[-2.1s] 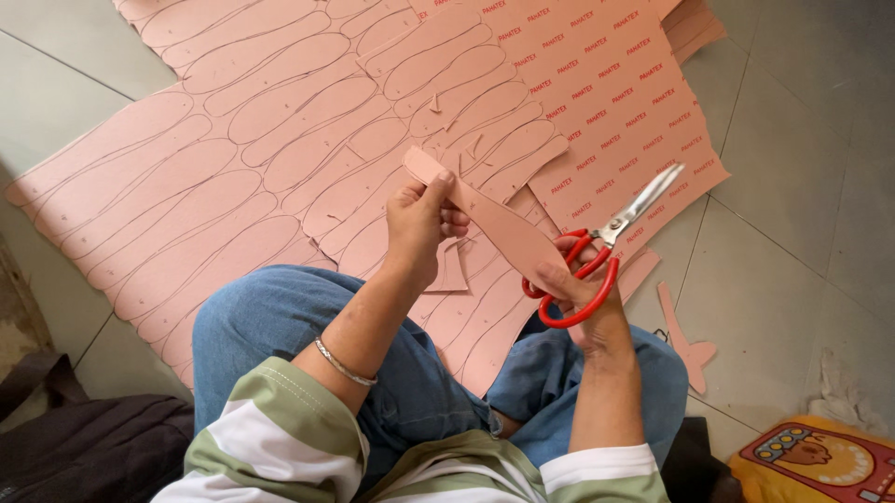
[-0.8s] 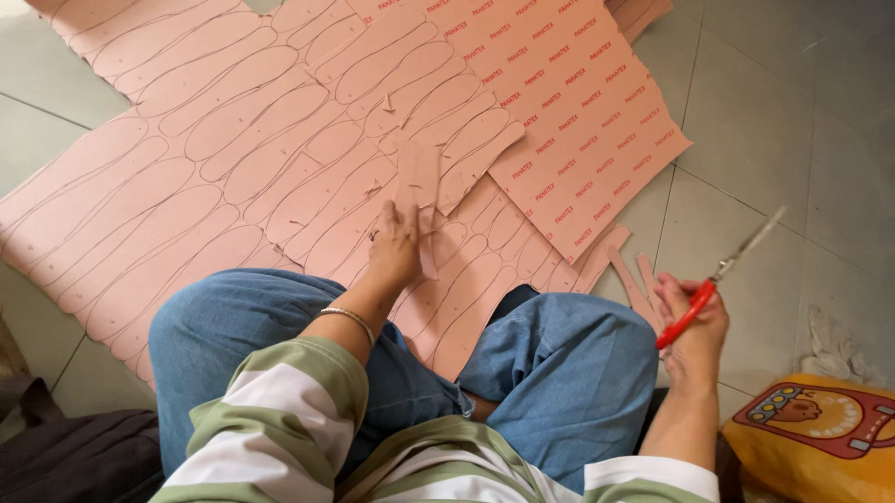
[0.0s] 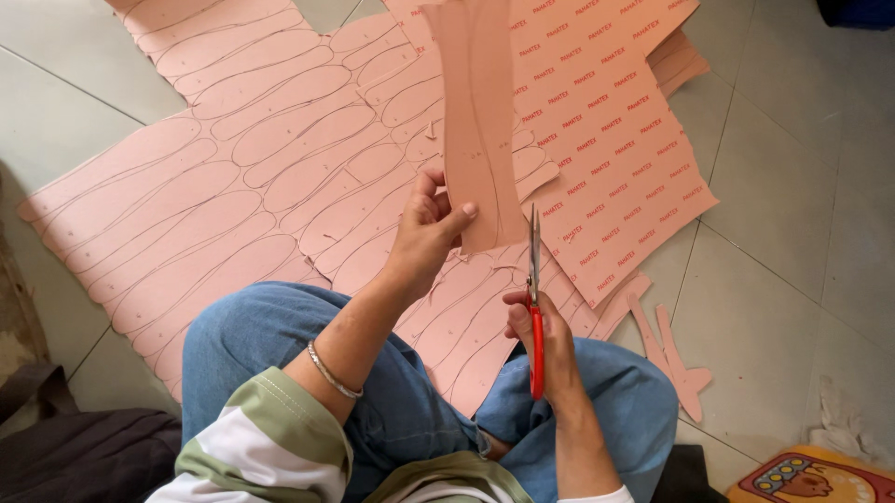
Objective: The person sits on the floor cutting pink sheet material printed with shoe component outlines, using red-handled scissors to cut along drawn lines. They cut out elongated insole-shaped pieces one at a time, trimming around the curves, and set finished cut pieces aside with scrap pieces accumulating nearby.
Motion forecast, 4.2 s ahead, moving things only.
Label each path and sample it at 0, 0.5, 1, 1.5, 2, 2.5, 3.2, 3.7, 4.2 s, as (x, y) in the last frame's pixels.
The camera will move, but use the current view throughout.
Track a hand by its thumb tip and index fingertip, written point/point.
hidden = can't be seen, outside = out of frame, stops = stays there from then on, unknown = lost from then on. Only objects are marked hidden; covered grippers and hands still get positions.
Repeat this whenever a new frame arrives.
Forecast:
pink strip with drawn insole outline: (478, 123) (460, 126) (472, 138) (460, 140) (459, 141) (471, 147) (472, 152) (480, 162) (492, 186)
left hand: (473, 201)/(462, 177) (483, 210)/(451, 167) (503, 231)/(467, 176) (497, 231)/(461, 184) (497, 235)/(455, 169) (504, 234)/(482, 192) (489, 214)/(488, 203) (493, 222)/(495, 219) (504, 234)/(497, 262)
right hand: (513, 306)/(507, 302) (512, 317)/(492, 309) (518, 312)/(490, 309) (517, 305)/(502, 312) (524, 311)/(514, 335) (532, 319)/(516, 338) (536, 321)/(517, 353) (534, 318)/(515, 352) (538, 318)/(499, 341)

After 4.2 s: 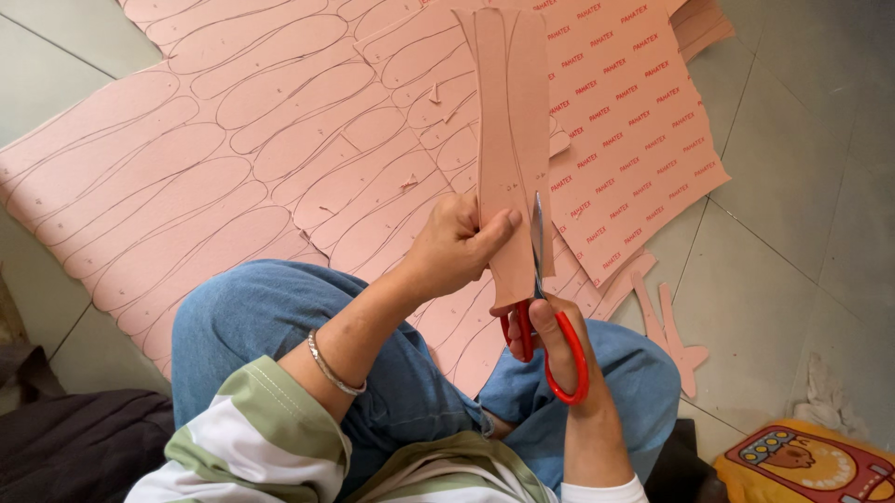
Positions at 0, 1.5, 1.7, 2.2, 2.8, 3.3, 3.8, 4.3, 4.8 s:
red-handled scissors: (540, 291) (539, 309) (539, 311) (543, 311) (553, 312) (562, 322) (566, 323) (561, 317) (640, 345)
pink strip with drawn insole outline: (506, 161) (508, 176) (507, 178) (512, 184) (504, 202) (506, 207) (512, 214) (508, 207) (462, 140)
left hand: (513, 212)/(504, 240) (513, 216)/(501, 247) (513, 216)/(503, 246) (515, 224)/(512, 252) (491, 188)/(503, 210) (511, 217)/(509, 246) (513, 228)/(507, 254) (511, 224)/(504, 246) (467, 167)/(455, 190)
right hand: (546, 301)/(502, 320) (535, 326)/(509, 338) (537, 328)/(517, 348) (550, 327)/(523, 348) (549, 331)/(523, 346) (537, 334)/(519, 338) (547, 341)/(544, 353) (532, 333)/(529, 346) (666, 381)/(595, 362)

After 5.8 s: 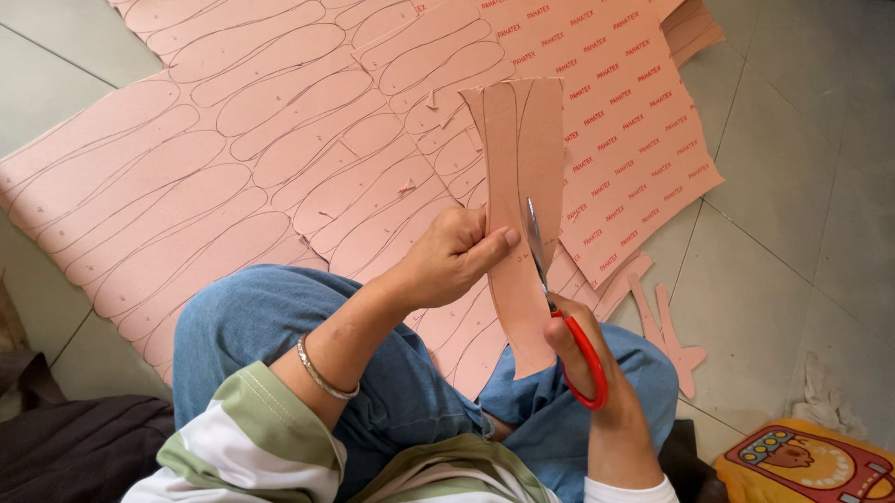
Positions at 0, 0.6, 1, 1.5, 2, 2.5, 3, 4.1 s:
red-handled scissors: (552, 303) (548, 300) (535, 298) (533, 300) (536, 299) (532, 296) (534, 294) (525, 293)
pink strip with drawn insole outline: (510, 228) (510, 225) (496, 234) (493, 235) (499, 242) (503, 249) (503, 250) (493, 263)
left hand: (513, 231)/(510, 252) (508, 221)/(492, 245) (484, 189)/(479, 223) (483, 189)/(480, 227) (494, 196)/(482, 235) (504, 206)/(482, 248) (501, 205)/(481, 245) (485, 191)/(472, 238)
right hand: (555, 325)/(522, 309) (554, 322)/(523, 325) (538, 326)/(501, 311) (529, 322)/(505, 321) (538, 313)/(500, 326) (539, 306)/(494, 329) (536, 303)/(514, 331) (528, 303)/(523, 341)

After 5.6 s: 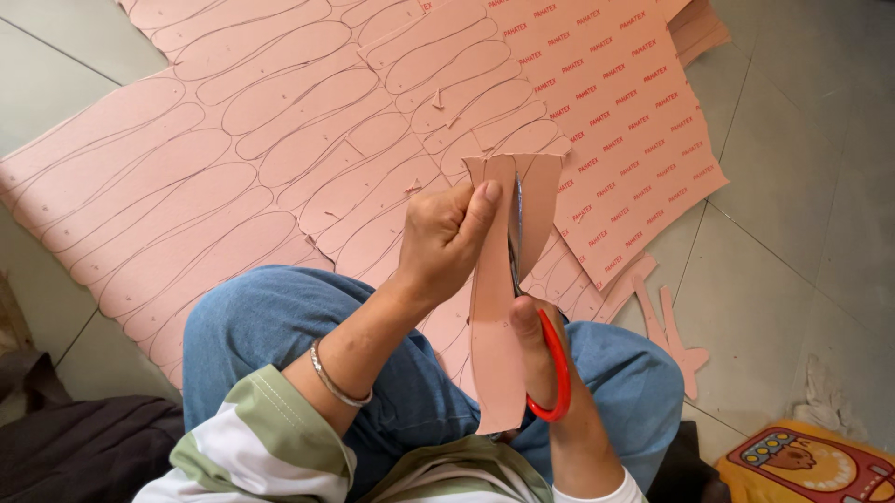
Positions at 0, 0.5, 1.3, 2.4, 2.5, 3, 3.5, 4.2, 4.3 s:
red-handled scissors: (519, 293) (513, 293) (515, 297) (518, 295) (519, 296) (534, 288) (535, 277) (703, 271) (720, 274)
pink strip with drawn insole outline: (492, 291) (486, 291) (485, 297) (489, 304) (491, 305) (510, 311) (507, 315) (560, 232) (575, 237)
left hand: (489, 183)/(467, 232) (482, 190)/(465, 238) (490, 203)/(470, 246) (496, 215)/(475, 258) (497, 215)/(477, 257) (511, 222)/(484, 263) (510, 226)/(487, 263) (483, 201)/(487, 204) (483, 205)/(489, 206)
right hand: (525, 303)/(504, 333) (518, 308)/(500, 341) (517, 310)/(468, 327) (525, 311)/(468, 328) (528, 312)/(471, 328) (552, 303)/(494, 320) (553, 291)/(505, 321) (637, 281)/(635, 270) (655, 282)/(652, 274)

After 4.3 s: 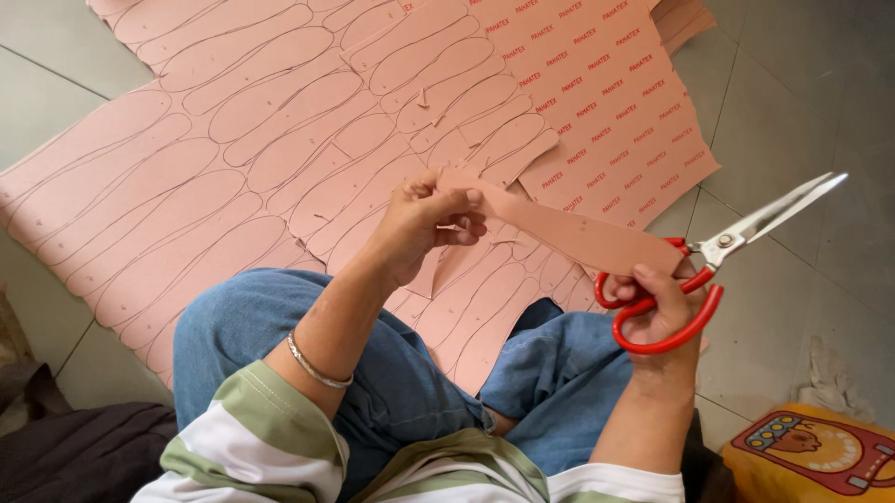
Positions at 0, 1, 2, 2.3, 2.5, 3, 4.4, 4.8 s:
red-handled scissors: (710, 257) (532, 266) (505, 266) (505, 266) (506, 265) (511, 270) stops
pink strip with drawn insole outline: (564, 228) (411, 93) (453, 103) (450, 103) (450, 104) (457, 105) (476, 109) (473, 114)
left hand: (471, 200)/(478, 201) (475, 185)/(463, 163) (494, 195)/(474, 169) (492, 194)/(473, 169) (493, 195)/(474, 172) (491, 195)/(471, 171) (493, 195)/(479, 198) (485, 190)/(475, 189)
right hand: (646, 269)/(643, 261) (532, 276)/(498, 265) (508, 287)/(472, 275) (507, 288)/(469, 276) (513, 284)/(473, 278) (524, 288)/(486, 297) (520, 282)/(490, 307) (520, 284)/(502, 318)

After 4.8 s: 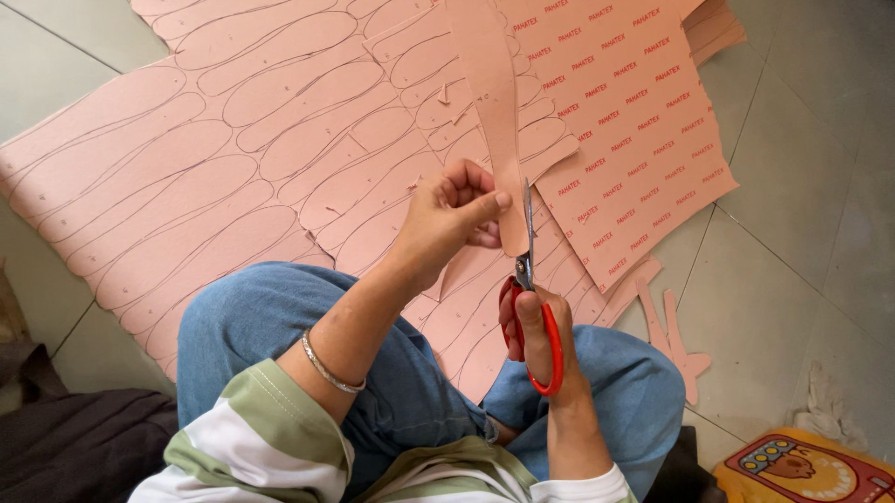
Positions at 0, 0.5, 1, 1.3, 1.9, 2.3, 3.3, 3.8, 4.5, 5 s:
red-handled scissors: (526, 282) (527, 288) (527, 293) (533, 296) (527, 293) (531, 294) (537, 297) stops
pink strip with drawn insole outline: (496, 116) (495, 132) (488, 138) (499, 146) (494, 158) (491, 164) (487, 185) (488, 191) (503, 202) (511, 214)
left hand: (503, 195)/(491, 193) (497, 192)/(487, 192) (497, 188)/(485, 187) (505, 199)/(489, 199) (498, 191)/(490, 204) (504, 196)/(495, 207) (505, 206)/(501, 215) (493, 192)/(499, 202) (509, 208)/(508, 215) (516, 219)/(510, 230)
right hand: (532, 295)/(508, 325) (538, 304)/(507, 326) (537, 309)/(505, 332) (545, 312)/(505, 333) (534, 308)/(492, 326) (539, 308)/(503, 339) (510, 310)/(512, 343) (506, 321)/(500, 338) (511, 312)/(511, 343) (512, 303)/(507, 325)

